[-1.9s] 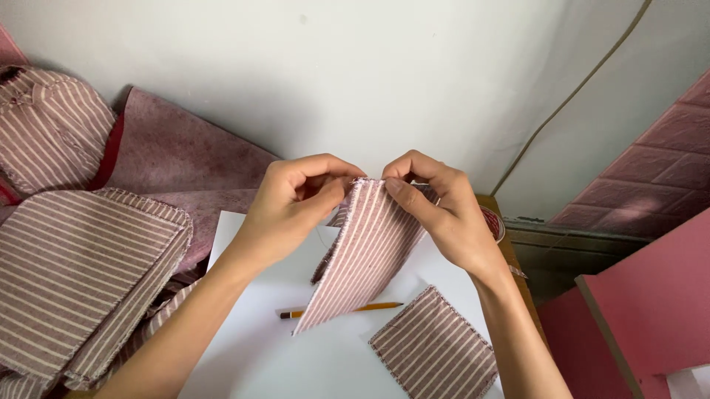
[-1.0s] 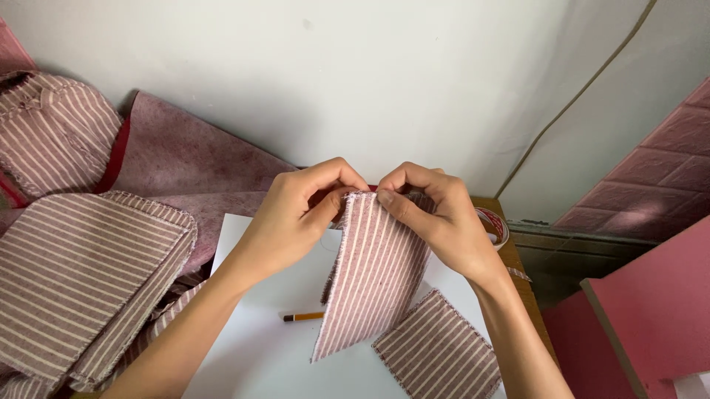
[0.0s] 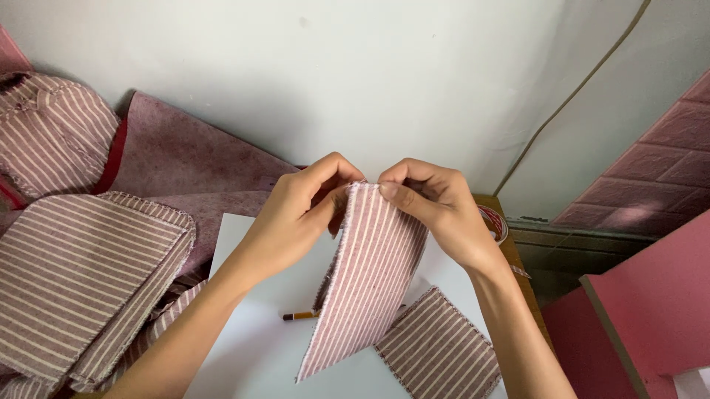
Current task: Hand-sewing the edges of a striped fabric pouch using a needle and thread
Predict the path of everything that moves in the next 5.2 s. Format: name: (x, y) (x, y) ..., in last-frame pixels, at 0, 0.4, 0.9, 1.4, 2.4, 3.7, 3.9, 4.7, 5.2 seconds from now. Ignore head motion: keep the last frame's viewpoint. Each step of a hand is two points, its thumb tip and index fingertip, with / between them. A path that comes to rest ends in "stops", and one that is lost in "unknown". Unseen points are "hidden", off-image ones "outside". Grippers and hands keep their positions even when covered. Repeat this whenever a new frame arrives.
striped fabric pouch: (368, 272) (364, 260) (375, 220) (359, 267) (379, 223) (366, 234) (362, 242) (351, 254) (352, 249)
sewing needle with white thread: hidden hidden (372, 183) (373, 186) (315, 210) (366, 171) (362, 170) (192, 108) (192, 118)
left hand: (351, 187)/(358, 199) (335, 184)/(359, 175) (341, 182)/(350, 185) (356, 175)/(376, 188) (306, 174)/(314, 153) (350, 195)/(346, 223) (346, 189)/(333, 217) (194, 104)/(188, 118) (193, 113)/(204, 103)
right hand: (384, 186)/(378, 201) (374, 189)/(366, 191) (426, 195)/(389, 193) (375, 187)/(371, 196) (411, 157)/(408, 168) (372, 184)/(369, 182) (371, 187)/(360, 186) (361, 208)/(356, 210) (364, 201)/(363, 204)

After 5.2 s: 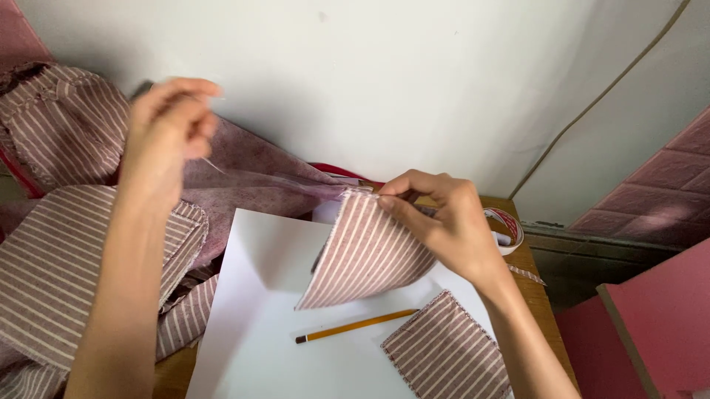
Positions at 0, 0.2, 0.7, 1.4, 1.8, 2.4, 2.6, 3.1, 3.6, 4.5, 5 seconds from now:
striped fabric pouch: (366, 248) (366, 240) (366, 251) (373, 271) (374, 278) (369, 278) (368, 277) (363, 275) (365, 272) (363, 275) (367, 261)
sewing needle with white thread: (209, 111) (313, 163) (358, 189) (367, 195) (368, 202) (368, 199) (367, 200) (368, 195) (371, 191) (366, 193) (392, 197)
left hand: (210, 106)/(222, 96) (314, 158)/(328, 162) (345, 196)/(369, 198) (348, 199)/(370, 202) (351, 208)/(361, 220) (331, 206)/(371, 204) (330, 204)/(372, 204) (339, 201)/(375, 202) (349, 196)/(374, 203) (353, 190)/(359, 208) (379, 185)/(389, 189)

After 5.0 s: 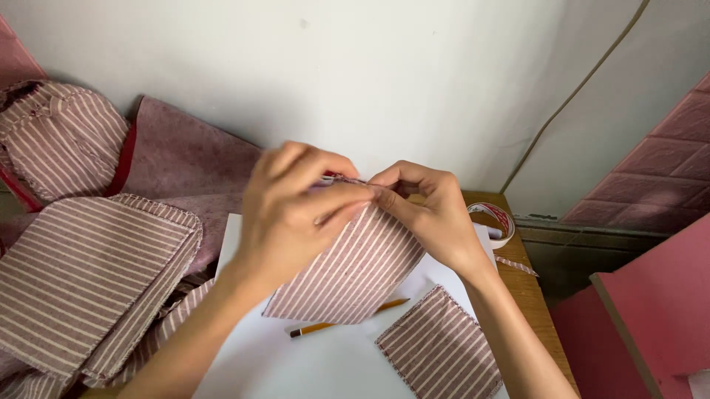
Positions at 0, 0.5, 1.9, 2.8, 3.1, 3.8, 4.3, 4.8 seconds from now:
striped fabric pouch: (353, 260) (386, 215) (368, 237) (354, 238) (351, 260) (354, 272) (351, 259) (351, 253)
sewing needle with white thread: (373, 196) (314, 208) (361, 182) (352, 181) (342, 197) (152, 100) (290, 161) (345, 190)
left hand: (360, 185)/(368, 188) (308, 170)/(316, 172) (348, 191)/(347, 193) (326, 161)/(324, 185) (335, 193)/(349, 196) (151, 100)/(154, 98) (284, 157)/(295, 148) (319, 199)/(349, 196)
right hand: (372, 189)/(366, 195) (416, 155)/(416, 157) (376, 181)/(373, 183) (361, 195)/(359, 196) (350, 210)/(350, 211) (354, 213)/(354, 218) (361, 201)/(363, 214) (365, 191)/(368, 208)

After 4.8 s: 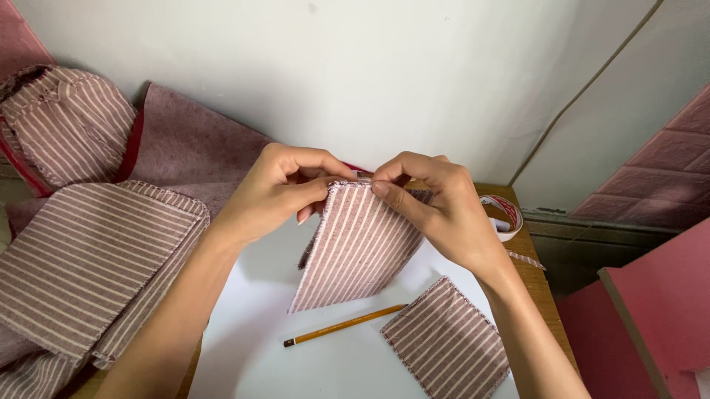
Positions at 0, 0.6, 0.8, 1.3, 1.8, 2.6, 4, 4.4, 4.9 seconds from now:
striped fabric pouch: (359, 244) (358, 247) (358, 256) (354, 261) (355, 257) (399, 204) (377, 227) (378, 224) (380, 231)
sewing needle with white thread: (354, 180) (353, 182) (356, 185) (354, 188) (378, 189) (337, 170) (374, 169) (372, 169) (370, 165)
left hand: (327, 189)/(358, 186) (327, 191)/(360, 187) (332, 192)/(359, 194) (343, 192)/(340, 204) (377, 184)/(377, 183) (315, 172)/(320, 179) (356, 177)/(362, 170) (356, 178)/(361, 172) (350, 186)/(351, 178)
right hand: (375, 181)/(377, 198) (376, 185)/(377, 199) (374, 188)/(376, 204) (370, 194)/(368, 204) (380, 182)/(372, 190) (432, 143)/(431, 152) (388, 168)/(389, 180) (386, 171)/(385, 179) (375, 177)/(372, 178)

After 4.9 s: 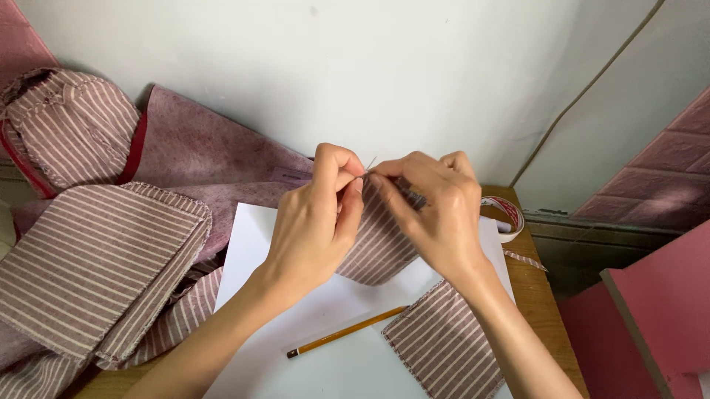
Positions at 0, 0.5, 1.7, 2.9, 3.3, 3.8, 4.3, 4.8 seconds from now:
striped fabric pouch: (379, 231) (358, 242) (366, 254) (368, 260) (368, 265) (370, 258) (364, 266) (367, 261)
sewing needle with white thread: (369, 165) (356, 174) (306, 145) (359, 184) (359, 190) (365, 184) stops
left hand: (350, 186)/(351, 177) (353, 179)/(352, 191) (300, 141)/(309, 141) (353, 187)/(365, 194) (354, 189)/(357, 203) (350, 191)/(364, 198) (345, 193)/(363, 199) (347, 187)/(363, 192)
right hand: (375, 177)/(372, 177) (366, 187)/(366, 193) (386, 190)/(378, 190) (381, 192)/(374, 194) (372, 197)/(367, 198) (381, 191)/(375, 192) (381, 191)/(376, 198) (381, 190)/(375, 201)

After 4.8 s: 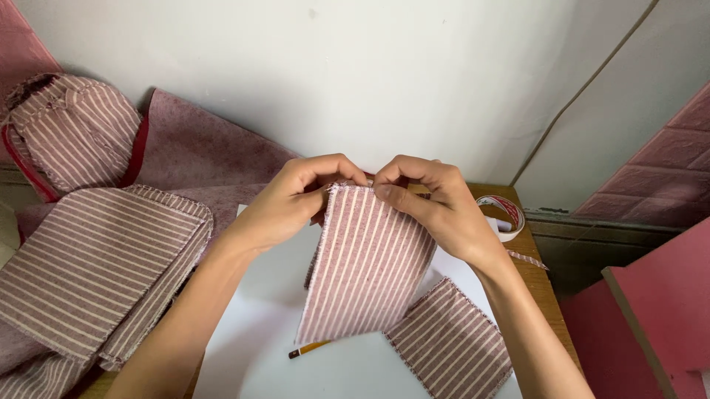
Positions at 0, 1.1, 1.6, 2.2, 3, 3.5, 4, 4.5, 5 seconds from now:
striped fabric pouch: (367, 262) (371, 264) (364, 251) (374, 261) (382, 220) (379, 227) (376, 224) (366, 240) (366, 243)
sewing needle with white thread: (364, 183) (360, 190) (357, 189) (393, 195) (374, 175) (374, 175) (365, 173) (357, 185) (310, 142)
left hand: (346, 188)/(362, 193) (343, 200)/(357, 205) (325, 192)/(365, 193) (364, 184)/(366, 191) (361, 186)/(361, 186) (354, 187)/(367, 184) (352, 185)/(353, 195) (352, 189)/(356, 194) (303, 135)/(311, 145)
right hand: (380, 191)/(374, 202) (374, 197)/(373, 203) (366, 197)/(359, 195) (388, 176)/(385, 182) (397, 162)/(397, 172) (389, 171)/(383, 176) (370, 184)/(369, 184) (365, 192)/(365, 194) (373, 194)/(369, 189)

